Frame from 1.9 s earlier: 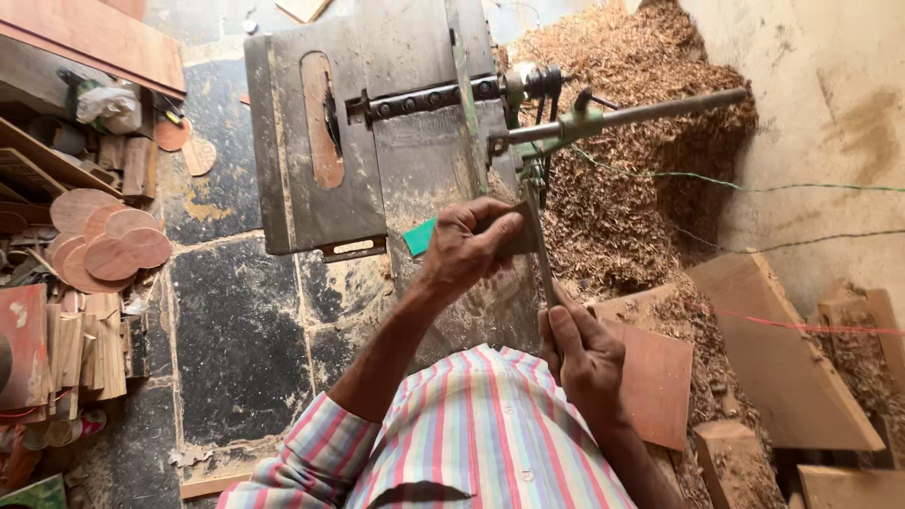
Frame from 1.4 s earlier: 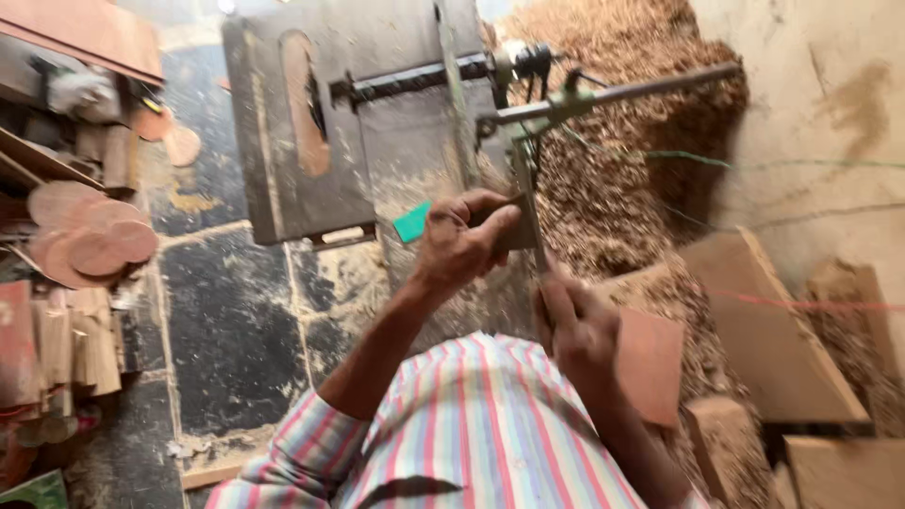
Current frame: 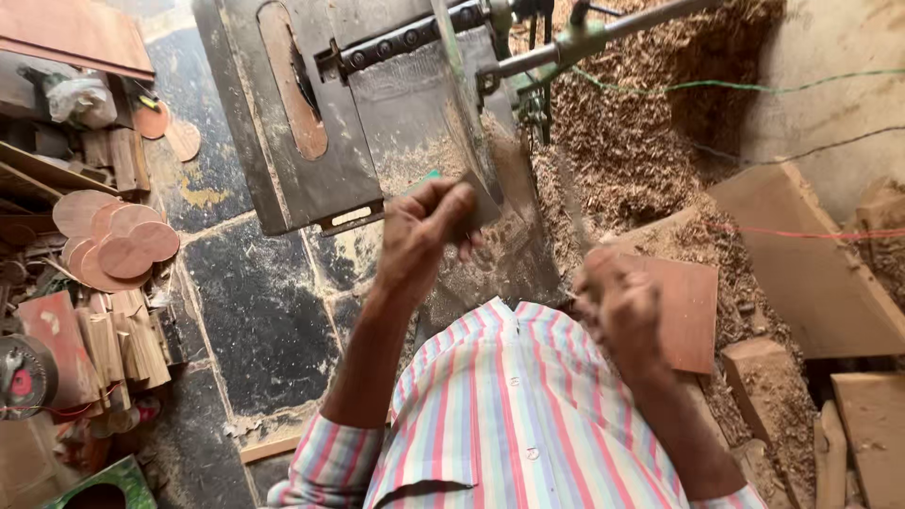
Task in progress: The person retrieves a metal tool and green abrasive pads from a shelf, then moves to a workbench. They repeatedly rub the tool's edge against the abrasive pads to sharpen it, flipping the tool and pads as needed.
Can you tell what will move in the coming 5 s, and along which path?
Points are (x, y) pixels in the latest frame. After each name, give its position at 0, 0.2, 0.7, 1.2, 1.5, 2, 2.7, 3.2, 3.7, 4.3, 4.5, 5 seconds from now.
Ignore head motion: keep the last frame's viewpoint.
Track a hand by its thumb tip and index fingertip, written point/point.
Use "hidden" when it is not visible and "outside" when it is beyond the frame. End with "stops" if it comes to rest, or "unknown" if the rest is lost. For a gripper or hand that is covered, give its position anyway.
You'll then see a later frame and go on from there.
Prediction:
flat metal file: (575, 219) (637, 226) (606, 207) (567, 194) (581, 199) (534, 232) (527, 238) (526, 230) (500, 196) (497, 220) (481, 196) (480, 192)
green tapered pad with brown back: (475, 202) (497, 248) (514, 265) (505, 268) (515, 253) (497, 226) (489, 215) (487, 216) (483, 224) (459, 213) stops
left hand: (461, 197)/(471, 195) (489, 242)/(499, 235) (510, 257)/(515, 256) (495, 234)/(518, 270) (510, 246)/(518, 242) (501, 223)/(503, 218) (495, 208)/(498, 199) (493, 206)/(496, 200) (480, 212)/(481, 204) (468, 215)/(471, 203) (455, 201)/(459, 197) (447, 201)/(452, 200)
right hand: (599, 263)/(584, 269) (608, 254)/(611, 244) (577, 261)/(587, 245) (533, 256)/(549, 217) (557, 244)/(561, 224) (567, 270)/(546, 254) (544, 255)/(537, 271) (535, 268)/(536, 262) (517, 258)/(514, 238) (505, 253)/(494, 262) (505, 243)/(493, 253) (486, 247)/(471, 248)

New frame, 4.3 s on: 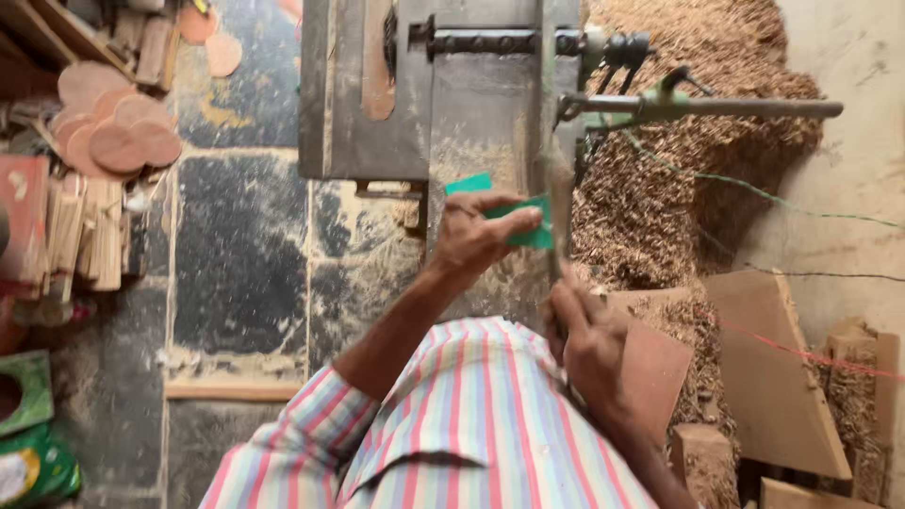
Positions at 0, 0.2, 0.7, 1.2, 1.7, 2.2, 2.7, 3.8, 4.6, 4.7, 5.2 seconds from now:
flat metal file: (559, 240) (557, 213) (554, 210) (595, 247) (604, 262) (561, 241) (552, 255) (511, 296) (425, 204) (410, 199) (353, 187)
green tapered pad with brown back: (527, 222) (520, 217) (521, 222) (401, 142) (392, 141) stops
green rectangular pad: (468, 185) (468, 185) (468, 185) (468, 185) (481, 191) (526, 231) (520, 241) (468, 234) (278, 147) (279, 164) (228, 156)
left hand: (537, 227)/(540, 217) (531, 210)/(532, 208) (522, 207)/(524, 208) (408, 130)/(402, 133) (486, 202)/(485, 182) (528, 222)/(535, 216) (527, 220)/(531, 214) (486, 198)/(489, 193) (365, 135)/(374, 131) (360, 149)/(368, 144) (325, 149)/(335, 145)
right hand: (556, 273)/(541, 278) (565, 264)/(549, 270) (542, 262)/(526, 258) (594, 281)/(581, 279) (602, 292)/(602, 275) (567, 296)/(565, 271) (554, 310)/(555, 277) (529, 317)/(513, 301) (425, 271)/(432, 242) (408, 261)/(413, 237) (360, 243)/(348, 250)

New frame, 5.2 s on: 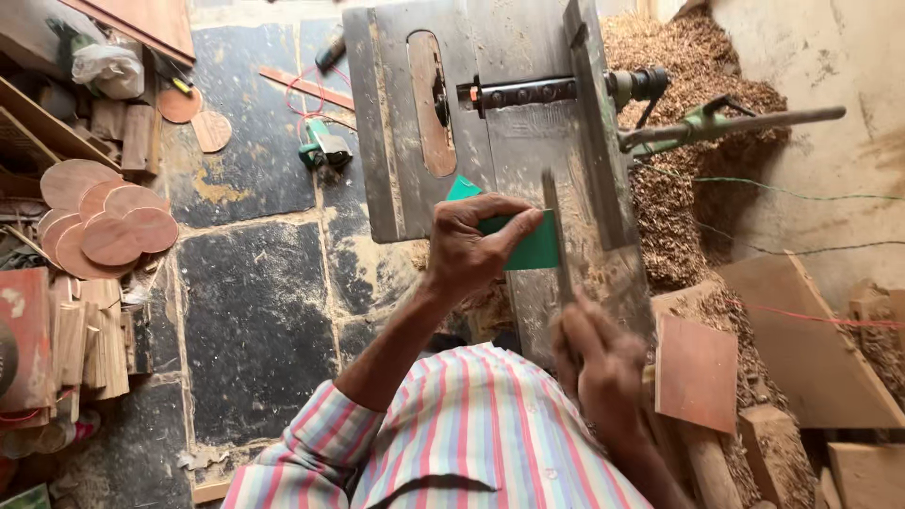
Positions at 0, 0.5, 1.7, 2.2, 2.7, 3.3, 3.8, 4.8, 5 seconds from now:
flat metal file: (557, 247) (561, 222) (684, 268) (678, 190) (709, 221) (653, 193) (656, 187) (646, 195) (650, 207)
green rectangular pad: (527, 242) (537, 249) (642, 293) (649, 210) (636, 202) (635, 201) (641, 199) stops
left hand: (543, 218)/(544, 212) (542, 224)/(542, 222) (637, 278)/(636, 273) (633, 233)/(643, 196) (629, 230)/(631, 196) (627, 227)/(629, 194) (626, 221)/(630, 190) (627, 229)/(634, 194) (628, 226)/(637, 192)
right hand: (578, 299)/(563, 307) (575, 301)/(563, 320) (658, 311)/(675, 280) (648, 225)/(674, 202) (718, 230)/(698, 238) (668, 216)/(656, 215) (667, 208)/(651, 207) (657, 215)/(651, 217) (661, 223)/(656, 232)

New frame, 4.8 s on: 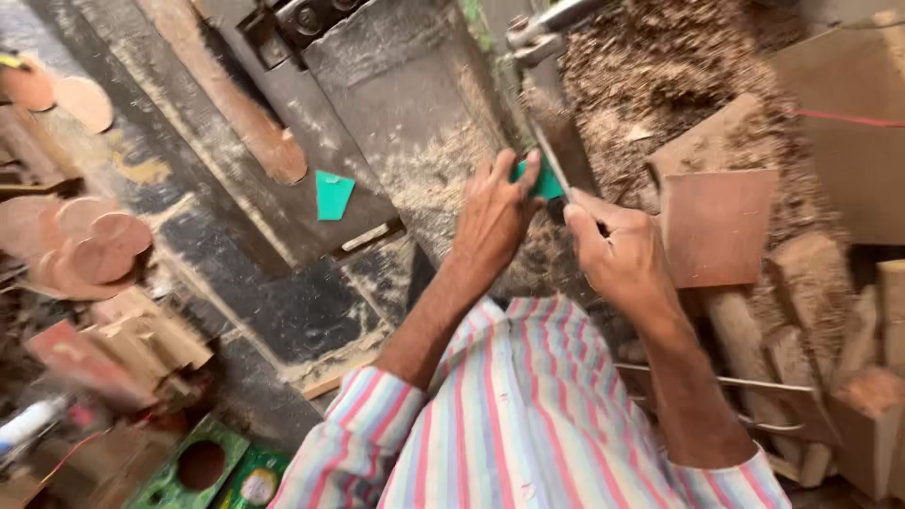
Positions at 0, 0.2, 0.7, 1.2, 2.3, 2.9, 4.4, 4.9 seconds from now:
flat metal file: (553, 164) (563, 178) (562, 192) (565, 192) (563, 182) (562, 179) (706, 327) (652, 338)
green rectangular pad: (542, 180) (548, 184) (543, 186) (544, 183) (542, 179) (542, 173) (598, 348) (618, 382)
left hand: (541, 210)/(539, 157) (541, 207)/(541, 155) (535, 207)/(536, 152) (538, 206)/(539, 153) (545, 189)/(541, 140) (532, 199)/(533, 147) (602, 353)/(608, 323) (620, 391)/(617, 345)
right hand: (569, 203)/(567, 192) (578, 211)/(578, 213) (581, 222)/(577, 221) (580, 229)/(573, 226) (588, 216)/(576, 216) (575, 216)/(574, 227) (697, 398)/(674, 348) (637, 391)/(605, 382)

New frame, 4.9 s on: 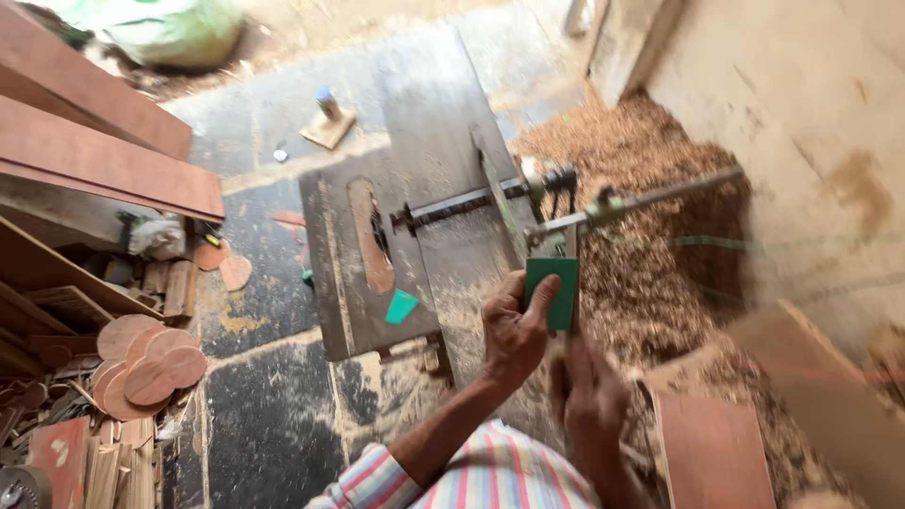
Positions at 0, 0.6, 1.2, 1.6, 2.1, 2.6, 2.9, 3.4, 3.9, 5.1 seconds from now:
flat metal file: (578, 308) (569, 296) (545, 308) (531, 310) (521, 332) (507, 313) (498, 306) (501, 315) (599, 360) (605, 420)
green rectangular pad: (552, 293) (505, 296) (509, 311) (503, 321) (490, 328) (492, 338) (485, 336) (488, 334) (450, 303) (422, 348)
left hand: (549, 281)/(552, 278) (503, 288)/(513, 284) (522, 313)/(517, 321) (512, 321)/(508, 331) (504, 324)/(502, 330) (498, 335)/(497, 341) (494, 330)/(495, 334) (490, 334)/(489, 339) (447, 298)/(454, 299) (420, 341)/(414, 337)
right hand: (575, 351)/(556, 350) (596, 346)/(583, 316) (559, 365)/(552, 331) (551, 369)/(540, 383) (545, 370)/(539, 386) (536, 375)/(524, 376) (530, 366)/(520, 355) (523, 364)/(512, 370) (590, 380)/(583, 386) (593, 457)/(611, 444)

